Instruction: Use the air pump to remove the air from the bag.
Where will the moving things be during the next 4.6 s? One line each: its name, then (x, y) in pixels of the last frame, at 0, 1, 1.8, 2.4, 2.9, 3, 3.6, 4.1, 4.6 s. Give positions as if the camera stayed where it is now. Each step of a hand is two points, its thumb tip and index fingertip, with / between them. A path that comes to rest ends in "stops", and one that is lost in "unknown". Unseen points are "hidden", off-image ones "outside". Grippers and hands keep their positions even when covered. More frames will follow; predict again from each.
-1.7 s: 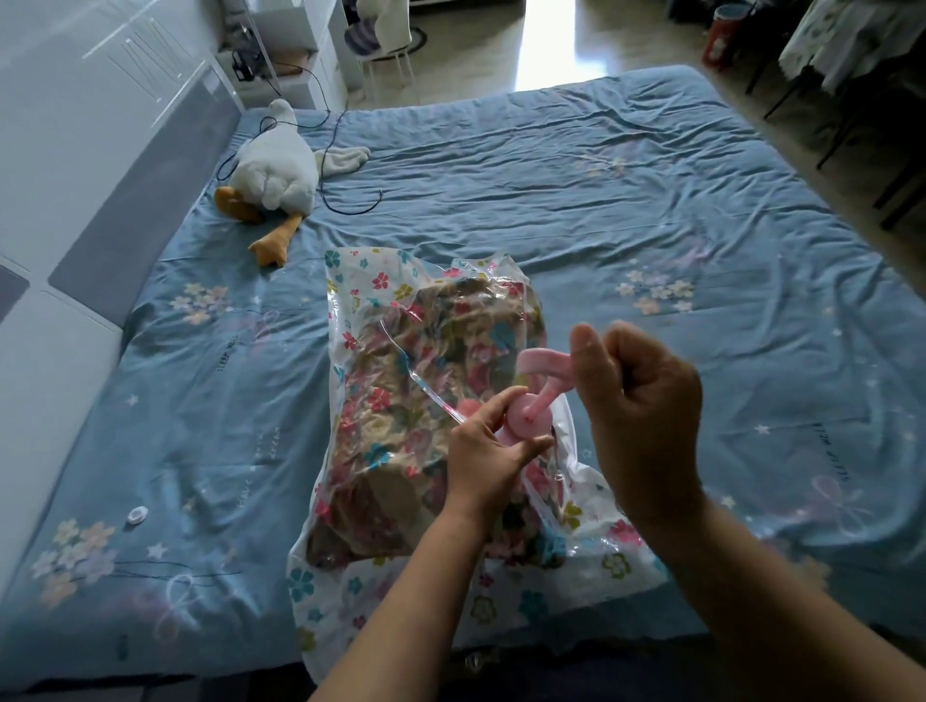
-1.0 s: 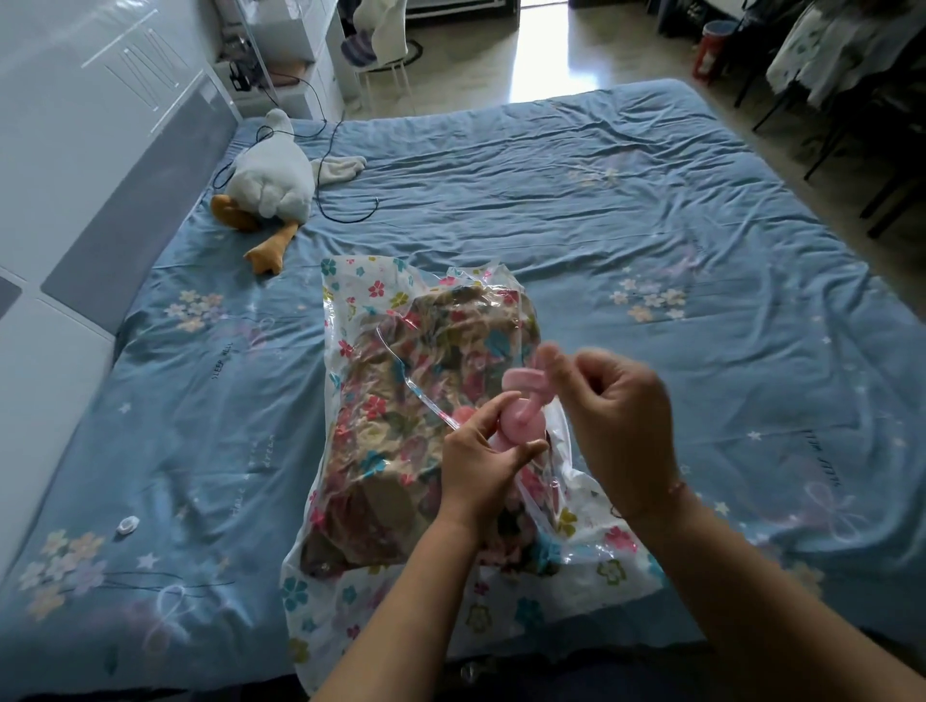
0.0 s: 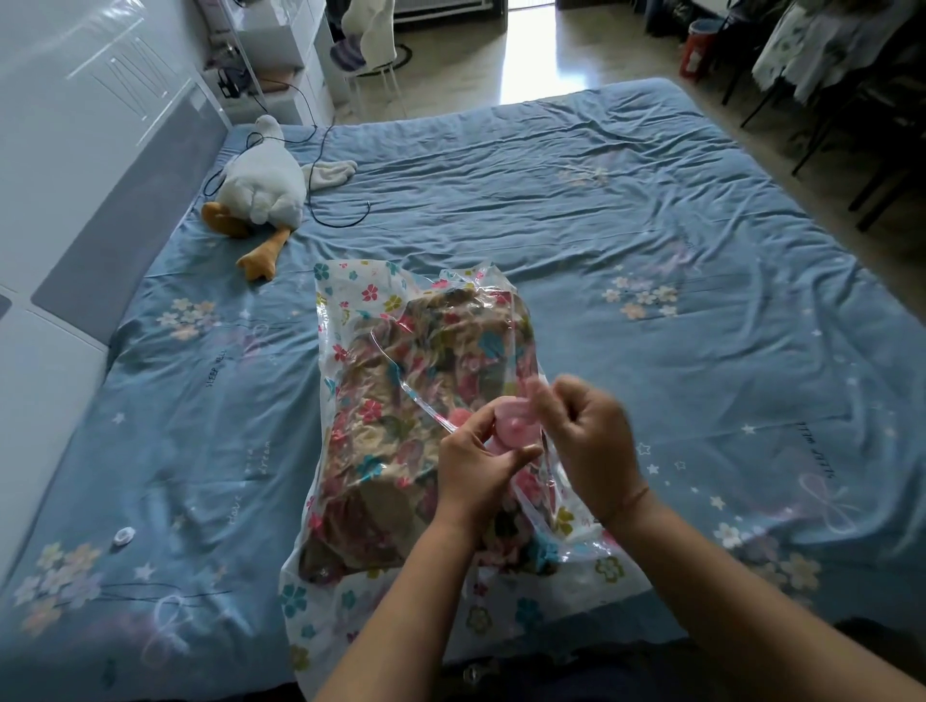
right hand: (525, 374)/(546, 423) (552, 330)/(558, 395) (549, 322)/(554, 382) (520, 365)/(545, 421) (512, 386)/(537, 434) (536, 331)/(539, 386) (539, 361)/(531, 405) (520, 383)/(539, 433) (521, 352)/(545, 404)

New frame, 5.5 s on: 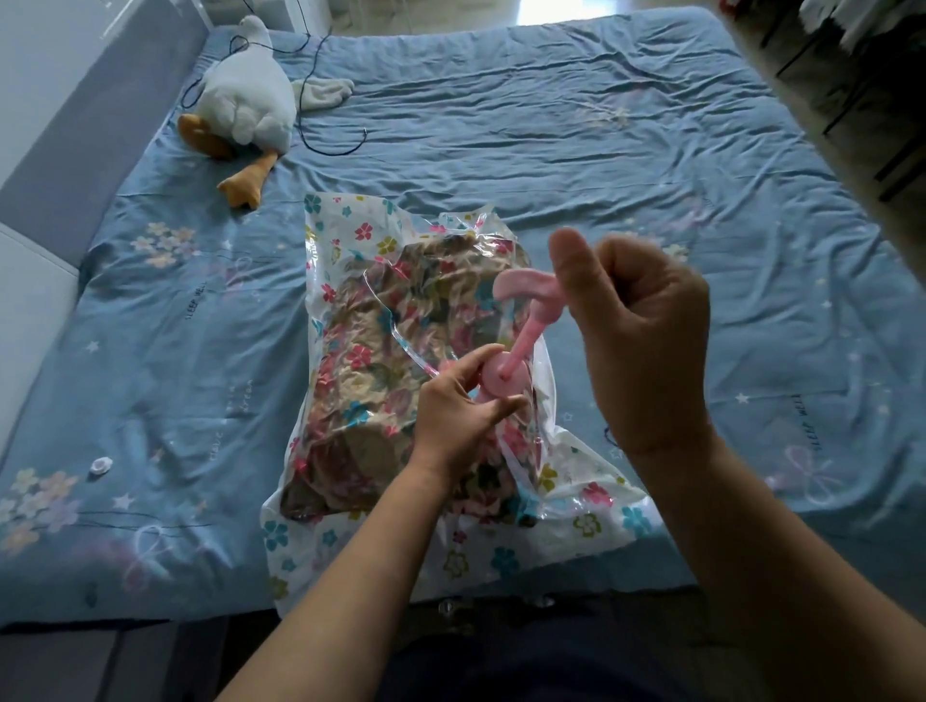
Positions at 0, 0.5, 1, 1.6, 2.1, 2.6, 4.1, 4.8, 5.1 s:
left hand: (524, 397)/(494, 344) (529, 399)/(503, 353) (529, 403)/(507, 358) (528, 394)/(493, 344) (531, 397)/(502, 353) (531, 405)/(508, 360) (526, 398)/(498, 347) (525, 397)/(492, 344) (527, 404)/(503, 357)
right hand: (559, 240)/(579, 316) (516, 302)/(551, 364) (503, 334)/(525, 391) (553, 247)/(567, 325) (516, 320)/(548, 379) (513, 341)/(529, 394) (538, 297)/(551, 357) (561, 246)/(551, 318) (513, 329)/(516, 377)

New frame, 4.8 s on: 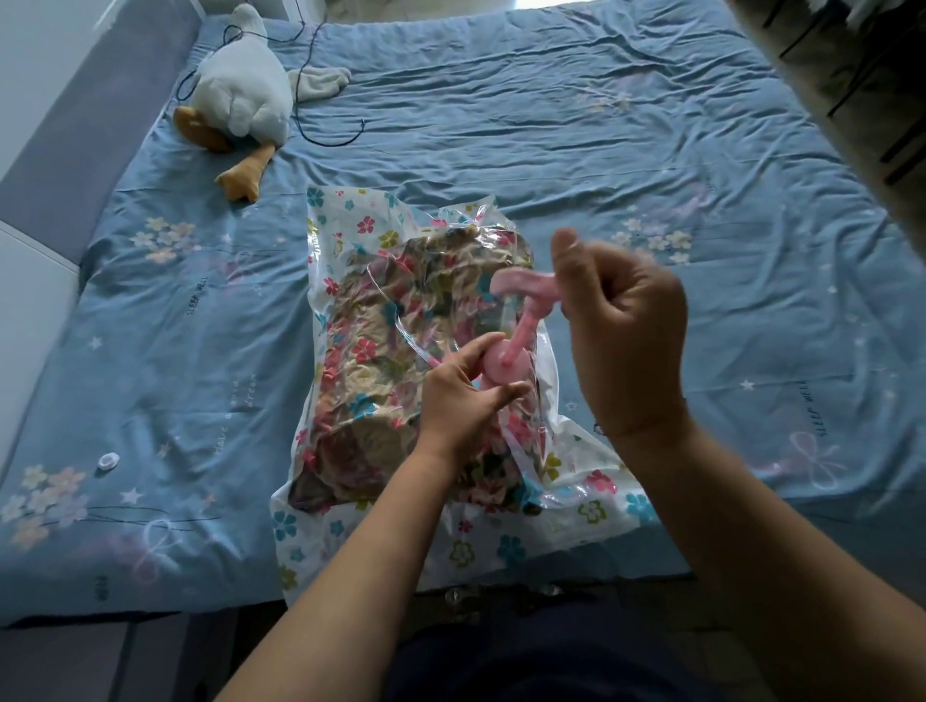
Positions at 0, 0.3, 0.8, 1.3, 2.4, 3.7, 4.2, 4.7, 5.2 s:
left hand: (530, 386)/(496, 333) (533, 393)/(508, 346) (535, 386)/(500, 336) (534, 384)/(502, 334) (529, 384)/(496, 337) (531, 383)/(497, 342) (534, 385)/(507, 347) stops
right hand: (569, 230)/(558, 304) (518, 317)/(522, 366) (571, 238)/(555, 313) (561, 257)/(567, 323) (539, 250)/(530, 311) (561, 249)/(557, 325) (531, 299)/(522, 351) (522, 323)/(522, 372) (539, 319)/(537, 375)

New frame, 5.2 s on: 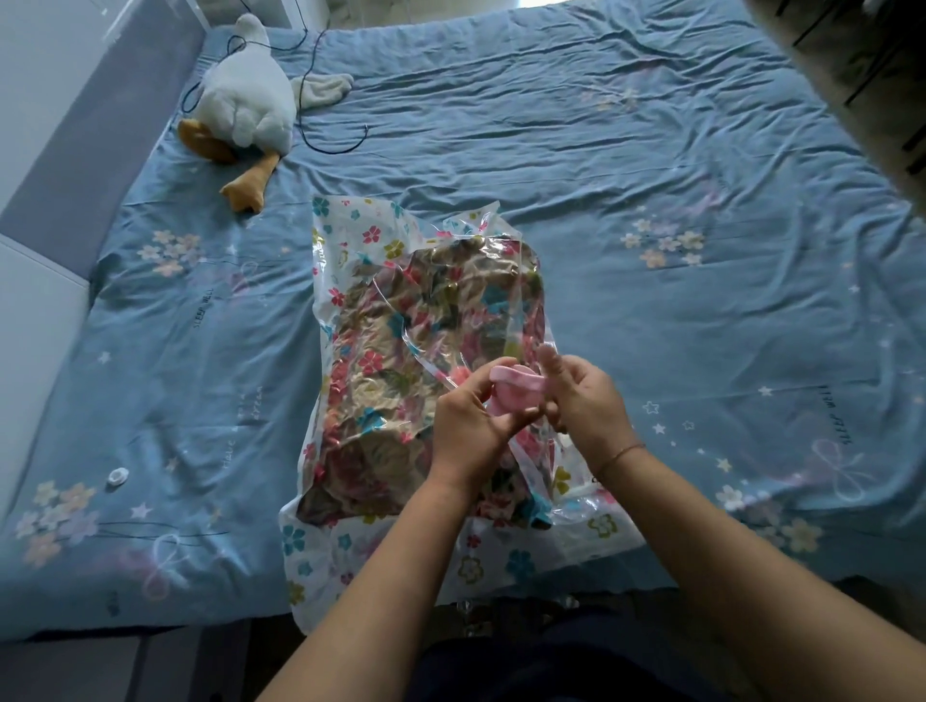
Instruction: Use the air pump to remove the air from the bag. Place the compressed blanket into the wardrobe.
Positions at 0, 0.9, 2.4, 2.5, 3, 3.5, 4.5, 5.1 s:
pink hand air pump: (515, 389) (528, 441) (162, 415) (169, 413) stops
small white valve cap: (119, 476) (119, 476) (119, 476) (119, 476) (137, 470) (266, 420) (500, 409) (502, 414)
left hand: (542, 408)/(516, 361) (532, 412)/(533, 447) (81, 499)/(70, 492) (103, 494)/(91, 482) (146, 476)/(139, 464) (280, 432)/(281, 408) (479, 410)/(501, 404) (477, 414)/(488, 399)
right hand: (543, 337)/(542, 394) (526, 480)/(545, 464) (154, 447)/(184, 430) (167, 450)/(194, 431) (206, 457)/(225, 449) (243, 411)/(269, 418) (496, 422)/(512, 418) (504, 424)/(513, 417)

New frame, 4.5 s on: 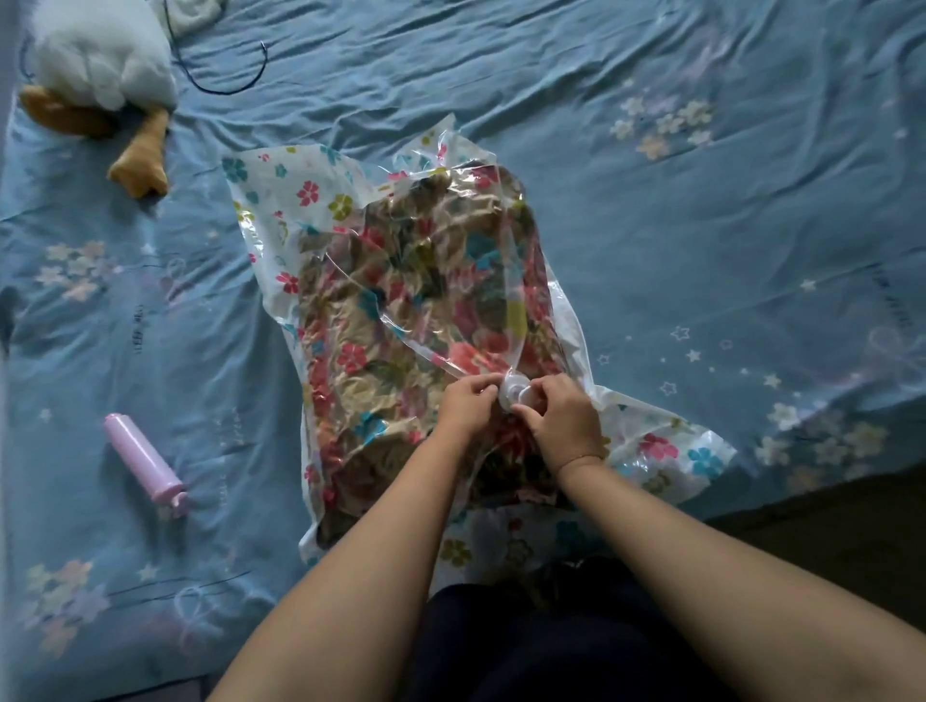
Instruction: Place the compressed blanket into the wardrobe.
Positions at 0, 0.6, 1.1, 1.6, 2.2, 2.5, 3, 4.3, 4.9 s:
right hand: (515, 404)/(531, 395) (523, 402)/(531, 391) (530, 412)/(540, 396) (539, 409)/(522, 391) (529, 397)/(518, 380) (540, 409)/(520, 391) (521, 394)/(528, 384) (512, 386)/(542, 386) (514, 384)/(537, 382)

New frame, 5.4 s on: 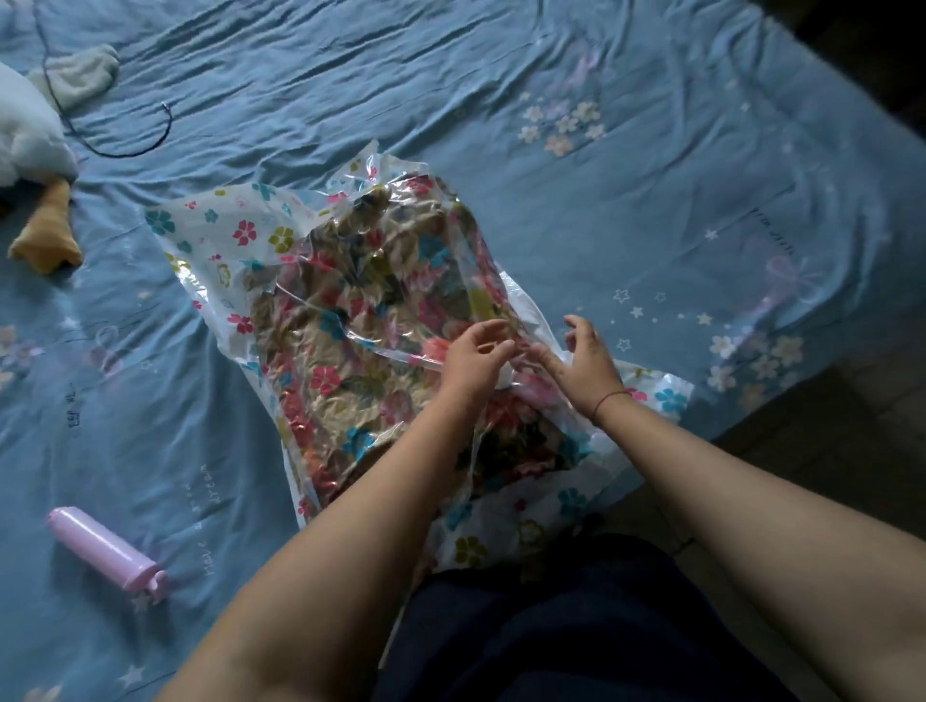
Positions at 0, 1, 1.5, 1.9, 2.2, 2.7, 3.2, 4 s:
left hand: (509, 346)/(503, 328) outside unknown

